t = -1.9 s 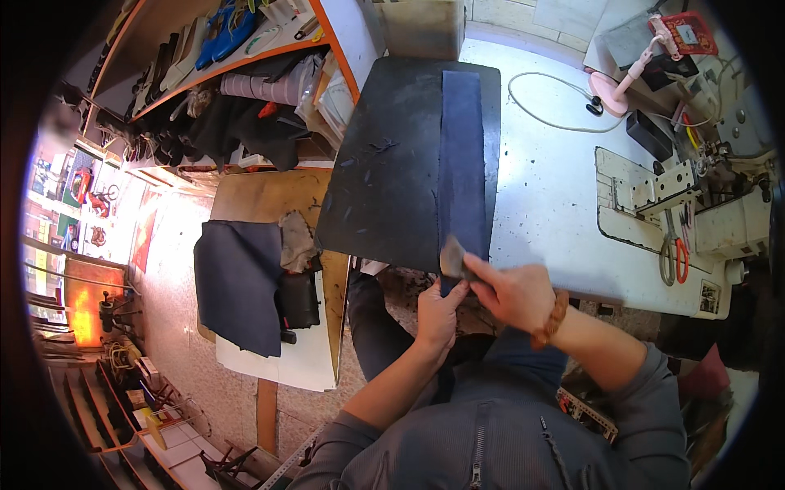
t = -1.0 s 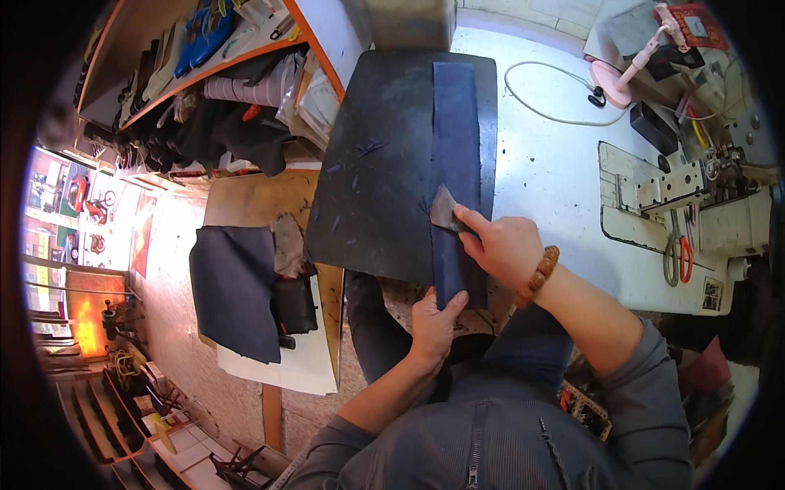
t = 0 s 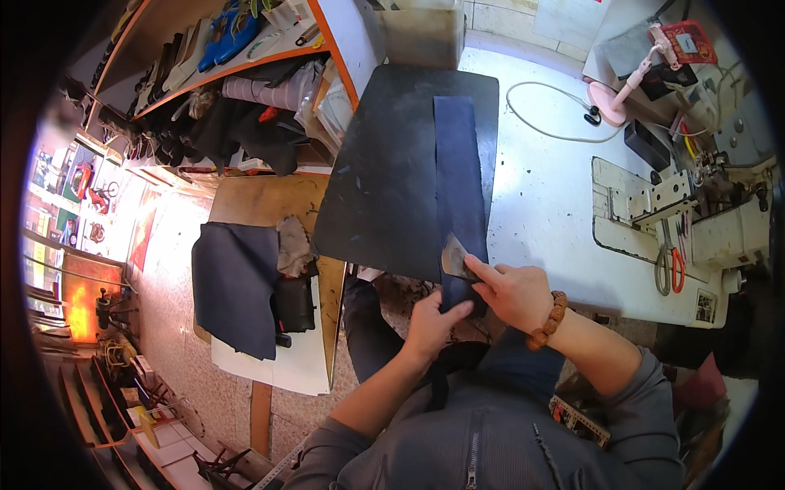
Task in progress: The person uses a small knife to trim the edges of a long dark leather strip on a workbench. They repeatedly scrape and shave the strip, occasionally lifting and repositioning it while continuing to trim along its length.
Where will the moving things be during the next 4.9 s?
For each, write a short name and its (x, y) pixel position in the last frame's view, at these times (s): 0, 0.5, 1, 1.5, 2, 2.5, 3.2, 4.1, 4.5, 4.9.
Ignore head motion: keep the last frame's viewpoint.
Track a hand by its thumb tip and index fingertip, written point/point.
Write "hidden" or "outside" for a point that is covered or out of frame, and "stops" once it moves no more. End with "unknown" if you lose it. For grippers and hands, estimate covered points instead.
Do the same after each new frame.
long dark blue leather strip: (460, 202) (460, 203) (460, 203) (458, 213) (467, 219) (464, 214) (467, 213) (467, 227) (462, 218) (467, 217)
small curved-blade knife: (459, 262) (459, 252) (455, 234) (451, 186) (466, 262) (463, 273) (457, 232) (464, 291) (459, 262) (456, 233)
left hand: (468, 305)/(468, 295) (467, 298)/(469, 295) (469, 303)/(469, 302) (470, 302)/(469, 305) (475, 315)/(476, 310) (474, 299)/(478, 295) (477, 305)/(473, 312) (474, 302)/(475, 292) (474, 300)/(476, 298) (477, 303)/(477, 303)
right hand: (478, 290)/(469, 260) (479, 272)/(468, 246) (473, 252)/(464, 227) (466, 202)/(459, 180) (486, 285)/(476, 254) (483, 299)/(473, 267) (474, 252)/(466, 227) (485, 315)/(474, 285) (481, 285)/(471, 258) (476, 255)/(465, 226)

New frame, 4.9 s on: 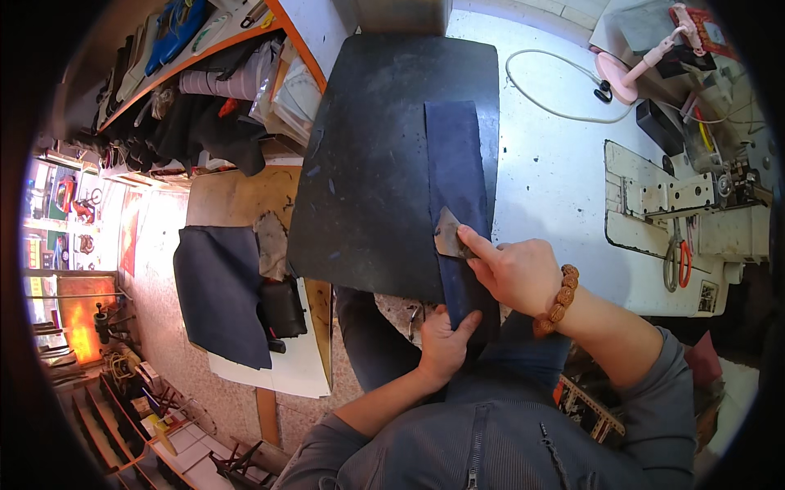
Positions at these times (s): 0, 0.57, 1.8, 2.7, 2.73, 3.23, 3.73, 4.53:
long dark blue leather strip: (464, 214) (455, 225) (464, 241) (462, 249) (462, 248) (465, 242) (464, 240) (463, 253)
small curved-blade knife: (453, 239) (450, 199) (463, 281) (455, 218) (455, 216) (452, 179) (450, 158) (467, 237)
left hand: (479, 314)/(479, 312) (477, 317)/(475, 316) (480, 309)/(482, 304) (483, 314)/(482, 320) (483, 315)/(483, 320) (483, 320)/(482, 319) (482, 315)/(482, 312) (479, 303)/(481, 296)
right hand: (477, 263)/(464, 231) (472, 221)/(459, 190) (489, 304)/(473, 272) (479, 241)/(467, 214) (478, 238)/(467, 211) (473, 199)/(461, 170) (466, 177)/(456, 151) (490, 256)/(480, 225)

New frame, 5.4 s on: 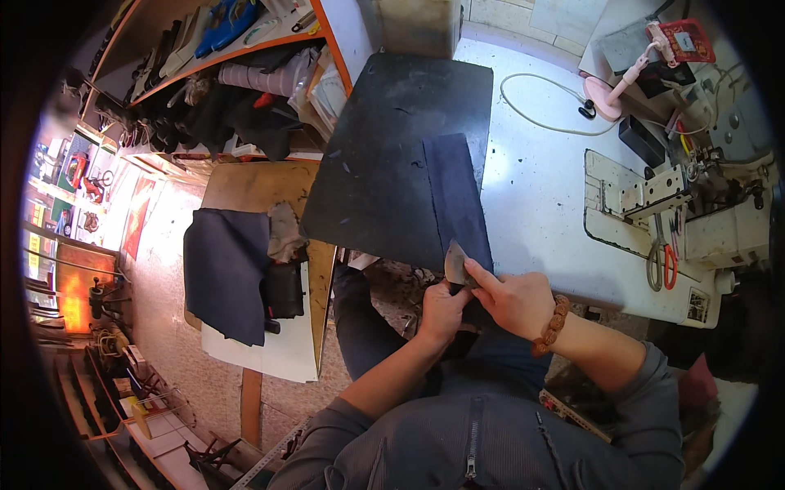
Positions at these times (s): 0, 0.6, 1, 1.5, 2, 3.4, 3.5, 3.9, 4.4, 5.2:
long dark blue leather strip: (461, 224) (463, 218) (457, 233) (455, 225) (461, 226) (462, 206) (465, 201) (454, 217) (464, 225) (491, 182)
small curved-blade knife: (459, 269) (452, 233) (450, 210) (448, 180) (448, 142) (449, 220) (446, 205) (443, 164) (463, 130) (552, 205)
left hand: (474, 282)/(475, 277) (473, 289)/(474, 290) (475, 289)/(474, 289) (476, 289)/(476, 291) (472, 280)/(474, 281) (475, 284)/(462, 301) (475, 284)/(460, 303) (475, 286)/(462, 303) (461, 278)/(476, 284) (427, 147)/(410, 114)
right hand: (479, 290)/(469, 259) (468, 253)/(461, 229) (466, 231)/(460, 207) (462, 200)/(457, 176) (457, 155)/(456, 140) (461, 241)/(458, 214) (458, 227)/(454, 199) (453, 182)/(452, 160) (469, 157)/(477, 145) (538, 227)/(537, 212)

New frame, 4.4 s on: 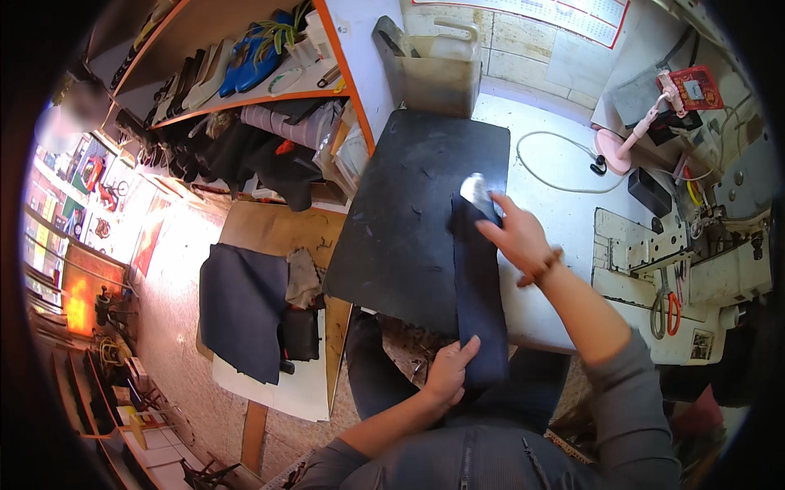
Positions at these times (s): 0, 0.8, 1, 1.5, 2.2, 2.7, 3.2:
long dark blue leather strip: (478, 288) (505, 246) (503, 247) (474, 281) (458, 269) (465, 277) (468, 263)
small curved-blade knife: (481, 196) (561, 268) (550, 273) (517, 300) (473, 290) (471, 316) (467, 280)
left hand: (474, 337)/(487, 342) (446, 209)/(430, 176) (414, 187)/(381, 164) (474, 344)/(467, 342) (471, 329)/(482, 327) (471, 330)/(480, 340) (473, 330)/(473, 353)
right hand: (485, 224)/(494, 210) (547, 289)/(547, 274) (536, 297)/(536, 280) (505, 327)/(504, 313) (494, 314)/(480, 294) (487, 338)/(475, 317) (483, 302)/(473, 283)

